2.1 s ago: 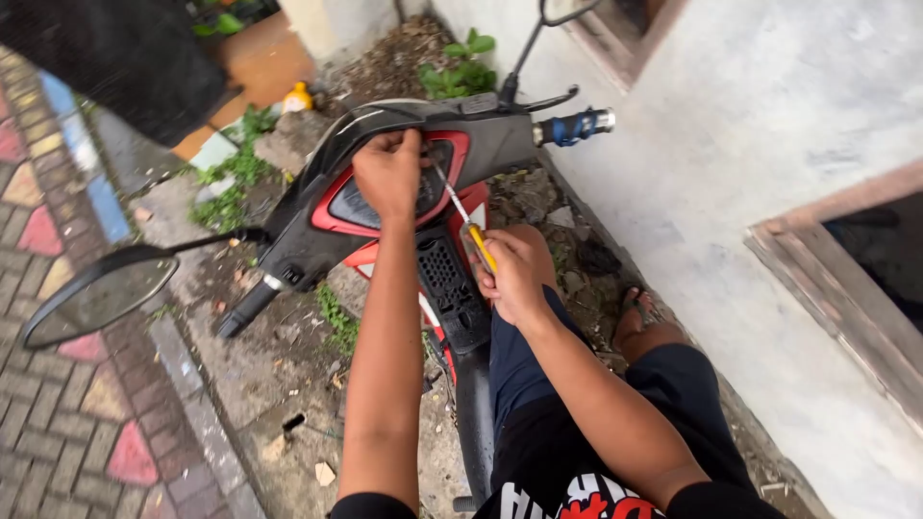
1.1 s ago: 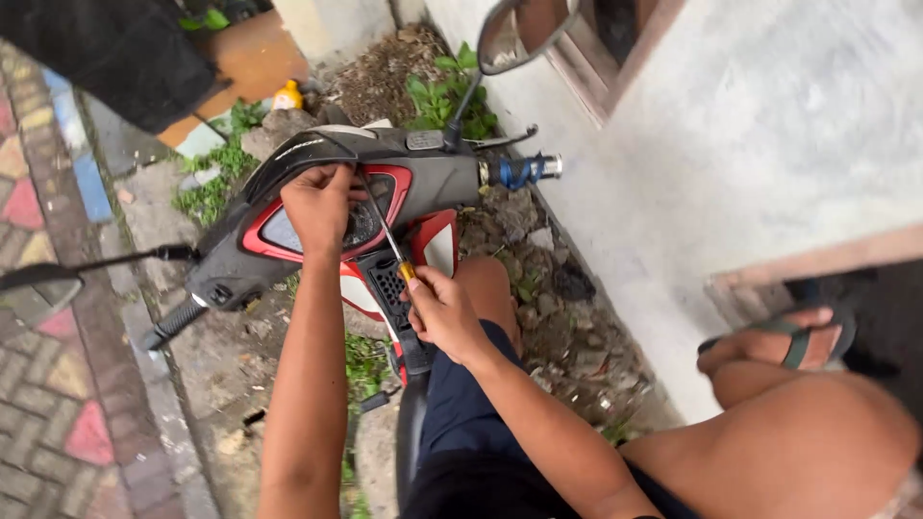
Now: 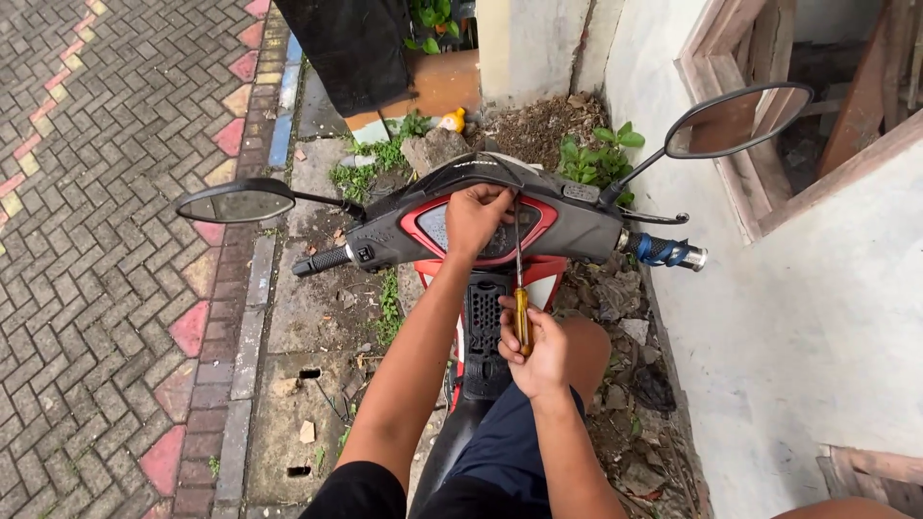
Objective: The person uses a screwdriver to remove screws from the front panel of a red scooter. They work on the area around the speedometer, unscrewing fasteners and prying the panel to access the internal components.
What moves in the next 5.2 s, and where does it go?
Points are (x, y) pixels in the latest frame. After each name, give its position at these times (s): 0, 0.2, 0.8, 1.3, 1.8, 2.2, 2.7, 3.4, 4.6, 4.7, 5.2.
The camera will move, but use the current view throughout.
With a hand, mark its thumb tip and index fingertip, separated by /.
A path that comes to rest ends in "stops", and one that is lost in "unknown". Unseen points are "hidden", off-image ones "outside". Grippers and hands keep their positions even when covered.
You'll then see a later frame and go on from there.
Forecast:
right hand: (526, 310)/(502, 297) (511, 311)/(497, 296) (521, 313)/(496, 293) (509, 313)/(499, 302) (519, 315)/(503, 299) (491, 320)/(498, 301) (500, 318)/(488, 305) (506, 320)/(507, 307) (504, 316)/(505, 302) (520, 310)/(509, 298) (520, 311)/(504, 298)

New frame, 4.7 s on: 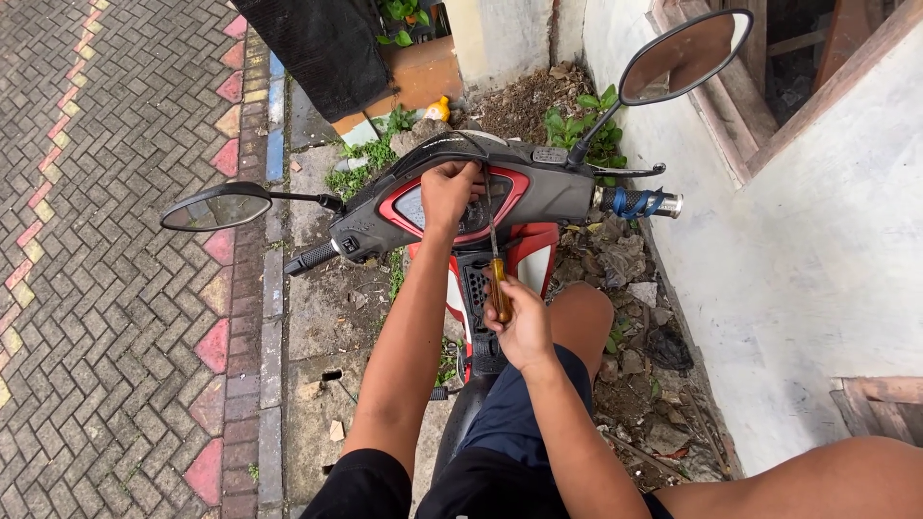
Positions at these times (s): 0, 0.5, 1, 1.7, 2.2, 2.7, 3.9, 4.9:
right hand: (500, 280)/(490, 270) (501, 281)/(486, 271) (504, 281)/(489, 271) (494, 285)/(487, 273) (489, 288)/(513, 272) (498, 289)/(509, 271) (515, 276)/(499, 281) (505, 291)/(517, 269)

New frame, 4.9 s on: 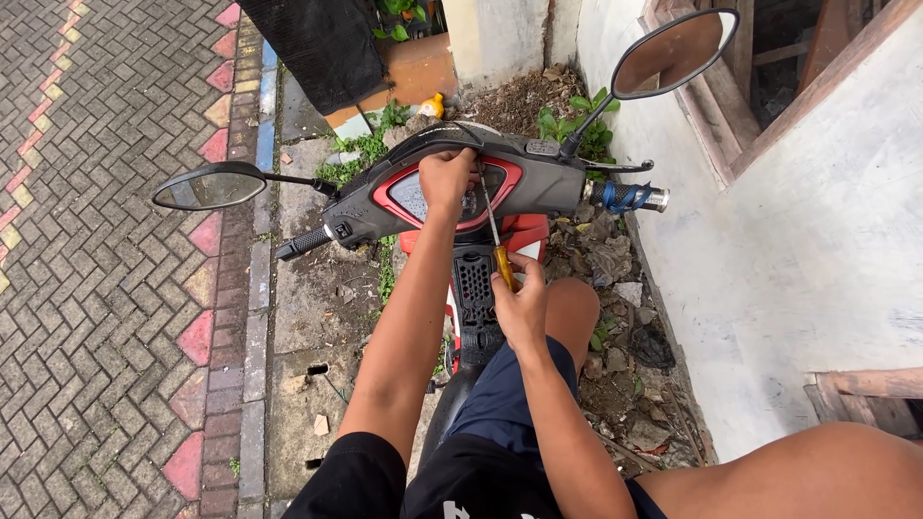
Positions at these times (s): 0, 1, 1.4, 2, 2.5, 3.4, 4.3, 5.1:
yellow-handled screwdriver: (496, 236) (551, 232) (552, 234) (514, 231) (510, 229) stops
right hand: (497, 277)/(509, 257) (562, 277)/(569, 251) (563, 274)/(571, 250) (523, 272)/(529, 257) (519, 267)/(526, 251) (519, 269)/(526, 253) (519, 261)/(516, 249) (520, 265)/(514, 252)

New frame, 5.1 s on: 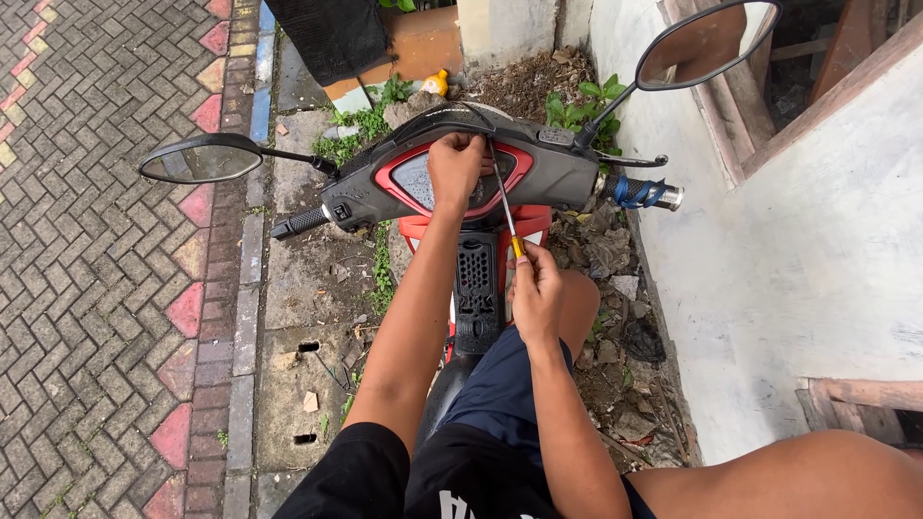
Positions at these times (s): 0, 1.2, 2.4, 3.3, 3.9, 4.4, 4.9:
right hand: (525, 260)/(520, 246) (515, 258)/(530, 243) (526, 261)/(515, 251) (523, 261)/(513, 250) (524, 261)/(514, 250) (505, 266)/(520, 247) (497, 262)/(507, 250)

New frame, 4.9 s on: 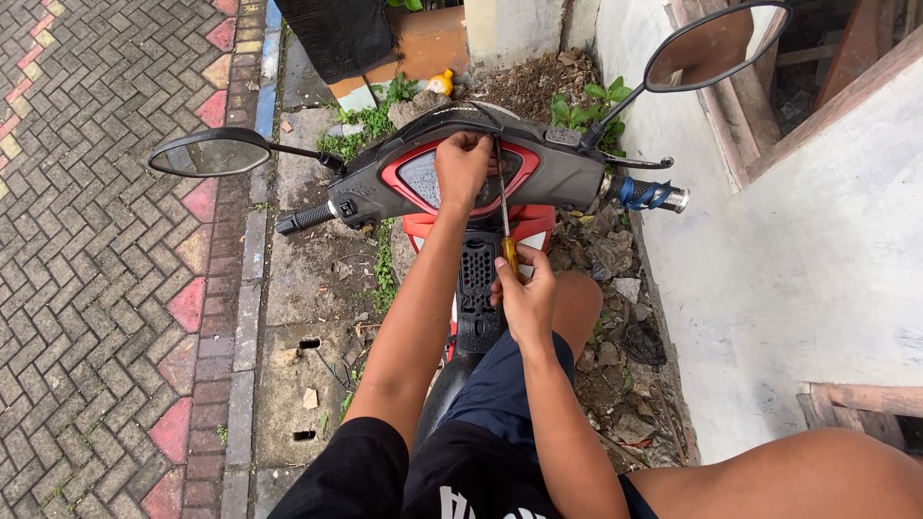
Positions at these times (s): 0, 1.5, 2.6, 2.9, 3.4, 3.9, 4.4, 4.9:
yellow-handled screwdriver: (506, 226) (539, 232) stops
right hand: (501, 260)/(511, 248) (540, 273)/(553, 256) (538, 274)/(551, 255) (537, 273)/(551, 256) stops

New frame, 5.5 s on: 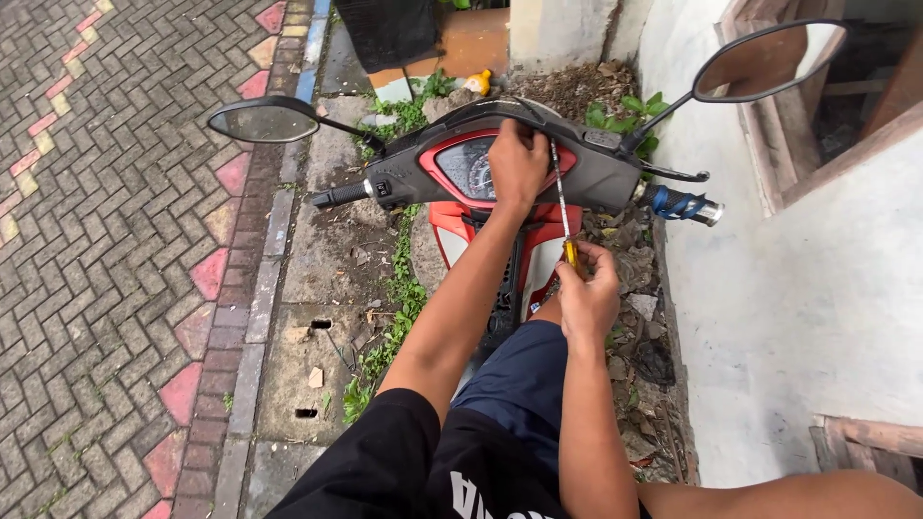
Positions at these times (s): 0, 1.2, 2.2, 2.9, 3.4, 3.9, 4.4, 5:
yellow-handled screwdriver: (565, 229) (567, 228) (576, 226) (574, 225) (574, 227) (552, 227) (480, 228) (468, 218)
small metal screw: hidden hidden (532, 190) (519, 189) (514, 193) (476, 178) hidden hidden
left hand: (537, 136)/(529, 136) (535, 137)/(530, 140) (531, 197)/(531, 189) (517, 201)/(516, 180) (511, 201)/(516, 182) (468, 184)/(473, 174) (422, 84)/(434, 78) (417, 92)/(430, 90)
right hand: (564, 262)/(578, 249) (565, 265)/(579, 249) (570, 265)/(575, 241) (568, 267)/(575, 243) (569, 266)/(575, 243) (554, 266)/(559, 240) (482, 254)/(478, 248) (473, 245)/(466, 234)

